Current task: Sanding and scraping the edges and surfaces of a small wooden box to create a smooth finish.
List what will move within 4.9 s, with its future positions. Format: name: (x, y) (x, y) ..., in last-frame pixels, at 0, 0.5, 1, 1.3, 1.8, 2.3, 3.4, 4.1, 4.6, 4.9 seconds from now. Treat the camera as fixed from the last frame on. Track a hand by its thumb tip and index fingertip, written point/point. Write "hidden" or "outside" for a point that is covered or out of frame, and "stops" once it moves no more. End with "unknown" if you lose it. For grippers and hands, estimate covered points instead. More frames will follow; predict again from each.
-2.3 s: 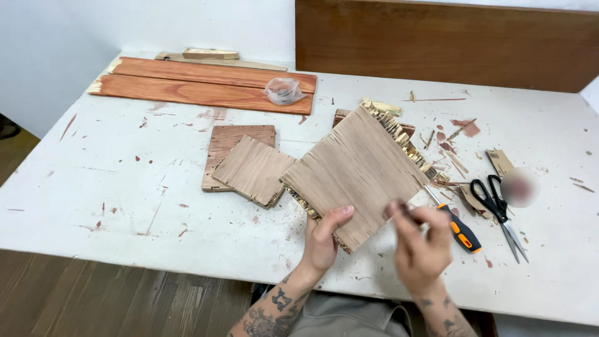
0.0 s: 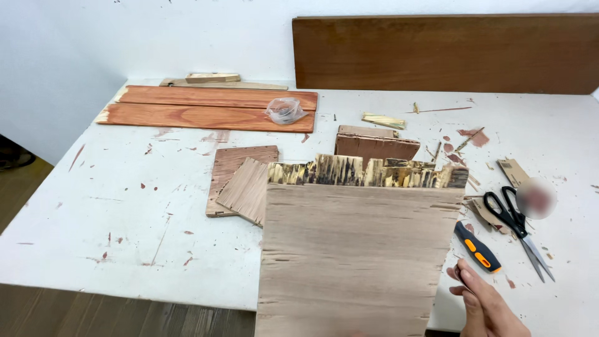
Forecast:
plywood panel with ragged edges: hidden hidden (338, 239) (363, 204) (374, 214) (374, 219) (360, 215) (364, 209) (376, 215) (379, 217)
small maroon sandpaper piece: (460, 274) (453, 281) (445, 280) (469, 267) (428, 235) (372, 236) (386, 221) (378, 252) (419, 208) (417, 202)
right hand: (471, 290)/(464, 271) (455, 291)/(458, 270) (452, 293)/(447, 275) (470, 291)/(478, 267) (430, 256)/(436, 230) (391, 268)/(365, 236) (399, 241)/(385, 219) (402, 279)/(374, 253) (421, 234)/(421, 202) (428, 220)/(417, 200)

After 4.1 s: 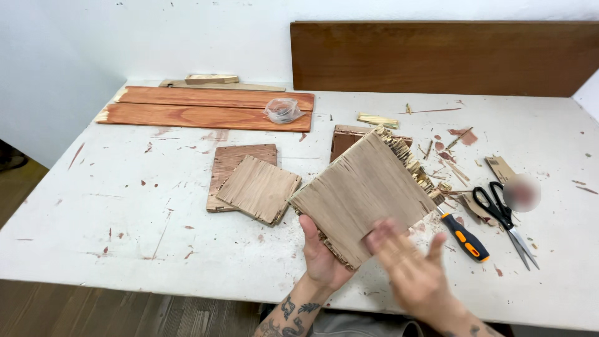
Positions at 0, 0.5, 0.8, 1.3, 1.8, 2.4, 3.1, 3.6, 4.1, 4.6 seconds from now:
plywood panel with ragged edges: (362, 198) (374, 203) (377, 206) (386, 208) (393, 212) (387, 207) (326, 161) (335, 172) (392, 213) (367, 225)
small maroon sandpaper piece: (376, 238) (414, 196) (413, 189) (382, 204) (375, 206) (380, 221) hidden hidden (400, 271) (366, 307)
left hand: (301, 220)/(358, 191) (323, 225)/(381, 196) (325, 236)/(387, 212) (329, 237)/(389, 210) (338, 242)/(390, 212) (328, 239)/(389, 217) (326, 201)/(317, 155) (331, 199)/(332, 175) (358, 236)/(352, 215) (356, 298)/(385, 283)
right hand: (399, 263)/(373, 238) (417, 221)/(416, 190) (422, 207)/(413, 187) (396, 226)/(380, 202) (385, 234)/(372, 208) (414, 237)/(391, 210) (498, 243)/(494, 220) (500, 271)/(488, 249) (424, 276)/(401, 258) (396, 302)/(372, 292)

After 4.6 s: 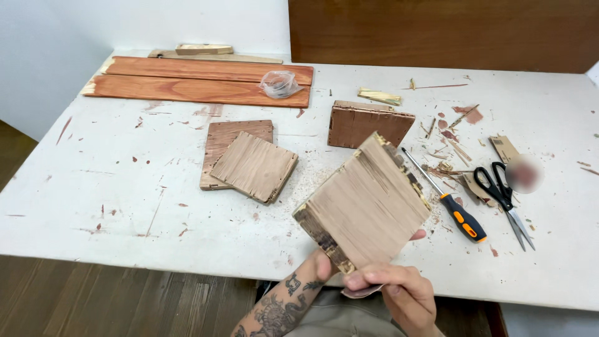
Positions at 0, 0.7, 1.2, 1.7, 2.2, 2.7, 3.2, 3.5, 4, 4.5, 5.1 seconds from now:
plywood panel with ragged edges: (365, 206) (368, 208) (391, 208) (383, 199) (376, 180) (379, 161) (367, 164) (370, 173) (368, 182) (370, 179) (366, 183)
small maroon sandpaper piece: (361, 290) (377, 237) (377, 239) (399, 216) (358, 228) (381, 222) (428, 216) (422, 199) (384, 221) (408, 207) (432, 196)
left hand: (351, 277)/(381, 264) (307, 240)/(374, 210) (323, 228)/(395, 206) (314, 209)/(391, 190) (305, 188)/(371, 180) (309, 179)/(373, 167) (311, 178)/(363, 158) (316, 186)/(361, 170) (341, 214)/(374, 197) (333, 197)/(370, 180) (347, 206)/(360, 187)
right hand: (392, 286)/(368, 276) (395, 254)/(376, 231) (392, 268)/(375, 237) (406, 235)/(394, 213) (376, 265)/(348, 236) (405, 245)/(381, 222) (437, 237)/(431, 222) (436, 219)/(420, 202) (406, 248)/(382, 226) (411, 227)/(404, 211) (443, 216)/(431, 199)

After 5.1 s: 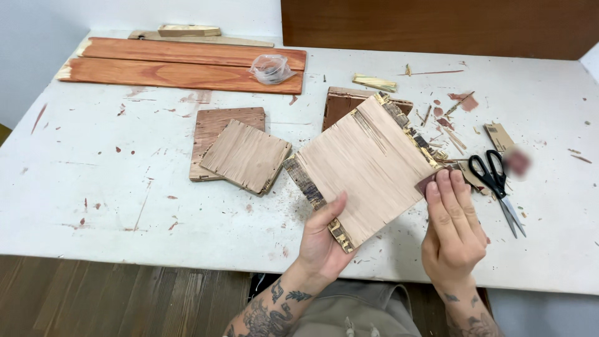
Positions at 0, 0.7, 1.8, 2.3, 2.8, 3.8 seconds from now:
plywood panel with ragged edges: (363, 171) (358, 167) (351, 166) (361, 173) (358, 192) (389, 184)
small maroon sandpaper piece: (431, 183) (370, 263) (383, 238) (434, 184) (503, 237) (467, 233)
left hand: (344, 194)/(356, 175) (347, 215)/(338, 182) (335, 204)/(352, 181) (338, 194)/(358, 165) (324, 271)/(350, 260) (351, 204)/(367, 180)
right hand: (441, 204)/(430, 187) (383, 277)/(374, 261) (385, 240)/(383, 228) (441, 208)/(443, 184) (505, 252)/(512, 223) (480, 244)/(478, 210)

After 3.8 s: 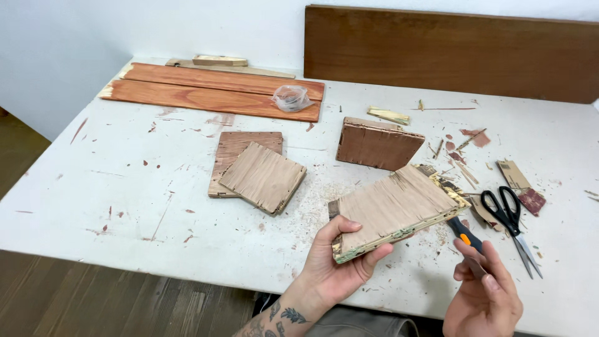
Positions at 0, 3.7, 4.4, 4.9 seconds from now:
plywood panel with ragged edges: (398, 213) (216, 223) (366, 203) (446, 255)
small maroon sandpaper piece: (475, 267) (391, 204) stops
small dark screw: hidden hidden (418, 242) (514, 265)
left hand: (361, 229)/(377, 208) (233, 240)/(234, 236) (356, 240)/(367, 220) (422, 281)/(420, 240)
right hand: (489, 280)/(487, 245) (288, 86)/(292, 90) (412, 249)/(406, 245) (502, 270)/(497, 266)

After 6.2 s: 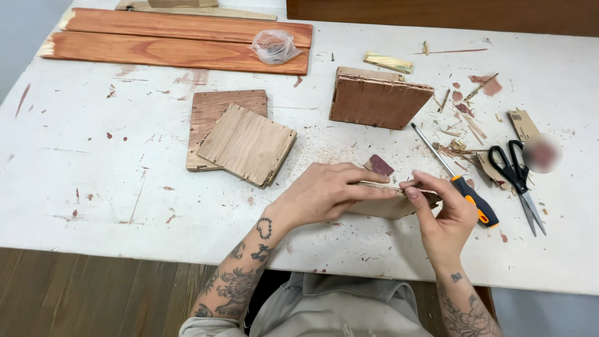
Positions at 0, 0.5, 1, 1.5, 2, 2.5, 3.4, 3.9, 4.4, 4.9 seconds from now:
plywood panel with ragged edges: (393, 199) (382, 195) stops
small dark screw: (408, 187) (396, 181) (392, 175) (391, 177) (390, 178) (391, 177) (393, 179) (390, 179) stops
left hand: (359, 200)/(390, 198) (370, 191)/(379, 156) (374, 189)/(369, 164) (374, 190)/(368, 165) (375, 191)/(369, 167) (372, 189)/(366, 169) stops
right hand: (408, 189)/(415, 174) (399, 181)/(403, 175) (393, 175)/(399, 169) (394, 177)/(397, 171) (392, 177)/(393, 168) (397, 176)/(396, 175) (399, 177)/(401, 173) (397, 177)/(398, 176) (400, 176)/(392, 176) (391, 175)/(386, 170)

